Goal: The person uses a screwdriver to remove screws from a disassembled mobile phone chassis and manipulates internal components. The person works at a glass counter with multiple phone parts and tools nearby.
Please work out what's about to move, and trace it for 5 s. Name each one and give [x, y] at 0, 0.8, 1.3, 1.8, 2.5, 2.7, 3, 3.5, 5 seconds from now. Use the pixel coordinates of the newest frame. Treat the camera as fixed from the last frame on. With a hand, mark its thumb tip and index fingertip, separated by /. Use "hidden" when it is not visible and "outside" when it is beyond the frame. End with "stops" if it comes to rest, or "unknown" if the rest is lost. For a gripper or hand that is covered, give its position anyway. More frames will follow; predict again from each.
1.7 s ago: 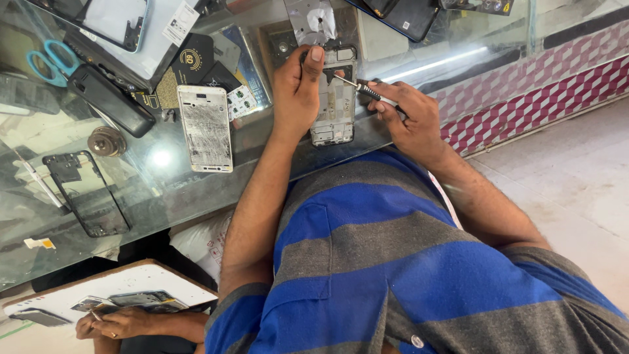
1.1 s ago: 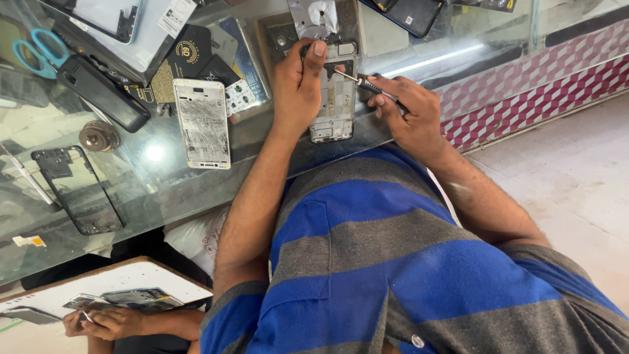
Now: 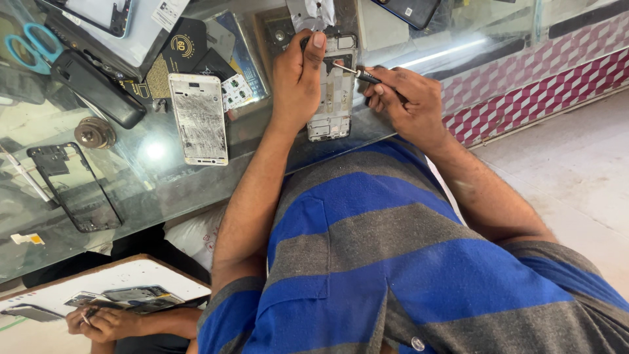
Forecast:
gray phone chassis: [331, 88] [331, 89] [329, 90] [330, 85] [329, 80] [328, 82] [324, 85] [311, 87] [316, 86]
black and white precision screwdriver: [371, 79] [370, 79] [370, 78] [377, 81] [403, 79] [407, 102] [440, 112] hidden hidden
left hand: [319, 38]/[324, 42] [321, 38]/[325, 50] [323, 39]/[327, 50] [313, 35]/[323, 50] [306, 36]/[319, 32] [303, 34]/[314, 36] [297, 35]/[309, 35] [284, 40]/[295, 39] [289, 32]/[292, 42]
right hand: [378, 83]/[365, 68] [376, 83]/[365, 69] [374, 84]/[365, 69] [383, 88]/[372, 73] [408, 85]/[385, 60] [414, 78]/[389, 80] [441, 72]/[425, 72] [454, 76]/[438, 79] [453, 101]/[446, 107]

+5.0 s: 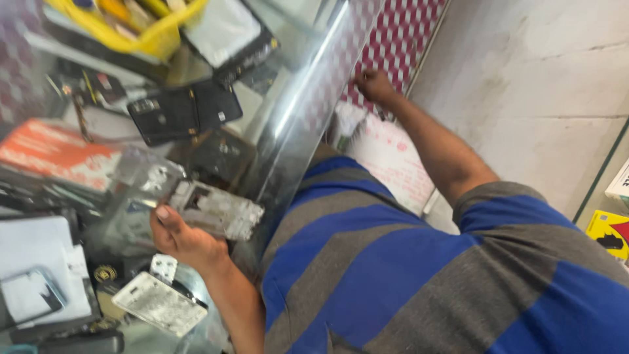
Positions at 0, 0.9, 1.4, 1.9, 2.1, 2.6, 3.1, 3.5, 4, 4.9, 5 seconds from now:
gray phone chassis: [216, 209] [215, 205] [212, 204] [214, 205] [213, 206] [212, 206] [212, 206] [212, 203] [180, 224] [202, 263] [200, 266]
black and white precision screwdriver: hidden [369, 99] [364, 100] [369, 95] [371, 96] [372, 93] hidden hidden hidden [237, 192] [241, 210]
left hand: [159, 214]/[179, 201] [158, 210]/[176, 192] [156, 208]/[175, 193] [158, 210]/[176, 194] [156, 210]/[174, 194] [155, 212]/[173, 194] [155, 210]/[176, 193] [158, 208]/[175, 186] [139, 240]/[148, 205] [155, 270]/[158, 236] [158, 275]/[154, 241]
right hand: [351, 76]/[353, 83] [365, 70]/[357, 79] [361, 71]/[359, 76] [356, 75]/[360, 68] [358, 76]/[360, 72] [363, 70]/[363, 76] [357, 76]/[362, 77] [356, 88]/[355, 82] outside [237, 207]/[235, 192] [235, 221]/[231, 206]

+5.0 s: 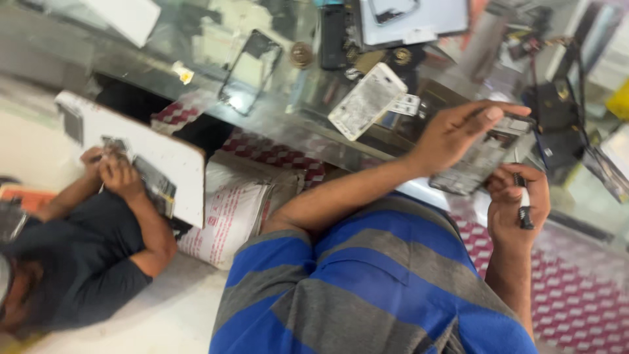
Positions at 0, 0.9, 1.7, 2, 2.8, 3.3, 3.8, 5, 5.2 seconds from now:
gray phone chassis: [482, 154] [468, 136] [493, 150] [509, 162] [492, 147] [494, 132] [496, 127] stops
black and white precision screwdriver: [522, 192] [529, 188] [549, 178] [546, 173] [587, 178] [564, 160] [507, 142] [515, 165] [515, 166]
left hand: [498, 120]/[519, 113] [481, 94]/[526, 86] [516, 123]/[542, 126] [522, 142]/[562, 136] [502, 104]/[538, 111] [490, 75]/[540, 80] [488, 71]/[537, 82] [498, 77]/[528, 94] [500, 78]/[529, 97]
right hand: [518, 188]/[509, 175] [518, 181]/[518, 163] [541, 172]/[557, 156] [535, 168]/[552, 157] [612, 191]/[610, 178] [536, 153]/outside [493, 164]/[511, 165] [500, 144]/[514, 140] [499, 145]/[514, 141]

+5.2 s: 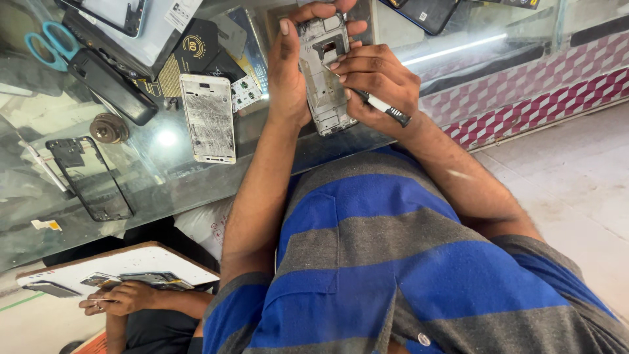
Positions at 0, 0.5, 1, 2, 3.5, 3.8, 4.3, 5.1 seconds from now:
left hand: [278, 26]/[328, 15] [286, 27]/[329, 15] [292, 25]/[330, 14] [292, 27]/[332, 9] stops

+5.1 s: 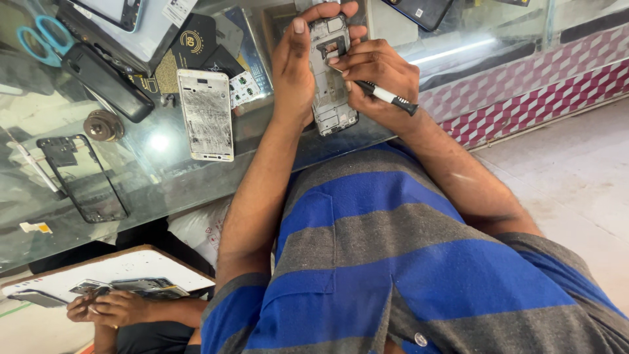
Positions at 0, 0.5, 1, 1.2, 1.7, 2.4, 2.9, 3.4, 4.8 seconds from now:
right hand: [344, 76]/[349, 74] [347, 68]/[349, 64] [346, 71]/[347, 68] [346, 68]/[346, 64] [346, 73]/[348, 68] [345, 65]/[349, 61] [345, 78]/[356, 72] [343, 75]/[353, 72] [343, 71]/[348, 68]

